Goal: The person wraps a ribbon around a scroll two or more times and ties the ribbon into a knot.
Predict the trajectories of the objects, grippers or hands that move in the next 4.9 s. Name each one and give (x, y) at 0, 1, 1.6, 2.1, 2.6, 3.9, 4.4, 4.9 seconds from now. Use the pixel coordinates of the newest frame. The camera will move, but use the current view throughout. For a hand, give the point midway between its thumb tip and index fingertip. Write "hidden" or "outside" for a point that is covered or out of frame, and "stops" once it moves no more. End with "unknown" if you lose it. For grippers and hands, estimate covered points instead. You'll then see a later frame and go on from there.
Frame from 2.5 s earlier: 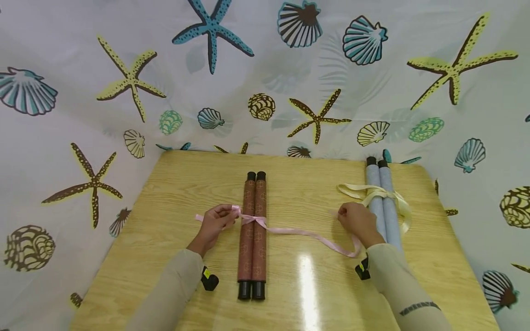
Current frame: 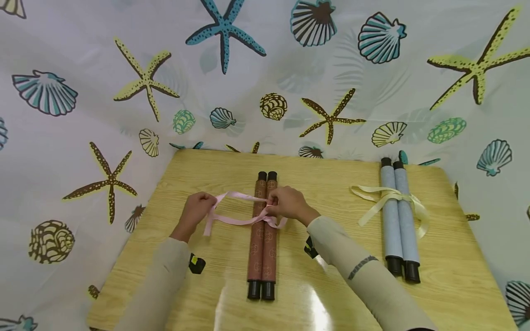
left hand: (220, 199) (174, 226) (171, 242) (269, 267) unknown

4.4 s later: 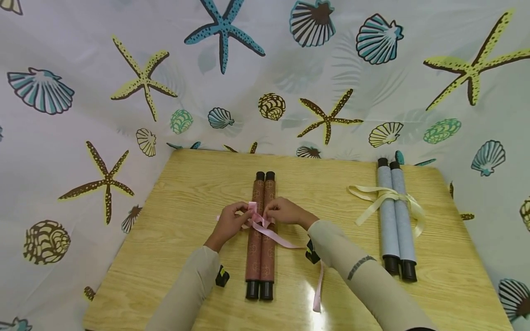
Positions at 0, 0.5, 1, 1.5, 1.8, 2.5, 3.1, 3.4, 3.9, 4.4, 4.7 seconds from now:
left hand: (256, 210) (259, 209) (258, 210) (259, 209) (258, 209) (254, 211) (250, 212) (249, 211) stops
right hand: (267, 214) (265, 217) (266, 221) (264, 223) (265, 221) (273, 218) (280, 217) (290, 220) (303, 222) (307, 223) (309, 223)

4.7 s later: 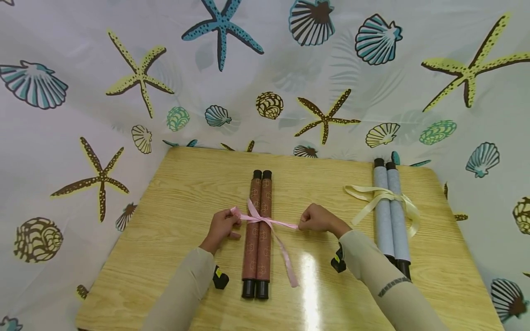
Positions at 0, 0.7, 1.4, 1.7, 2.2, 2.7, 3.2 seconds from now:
reddish-brown scroll: (258, 233) (258, 233) (258, 233) (259, 234) (266, 232) (307, 219) (350, 208)
pink ribbon: (262, 221) (262, 221) (262, 220) (262, 220) (268, 216) (310, 204) (354, 193)
left hand: (243, 213) (242, 217) (251, 243) (253, 246) (262, 243) (301, 230) (341, 219)
right hand: (305, 223) (299, 231) (277, 251) (272, 254) (280, 251) (319, 239) (359, 229)

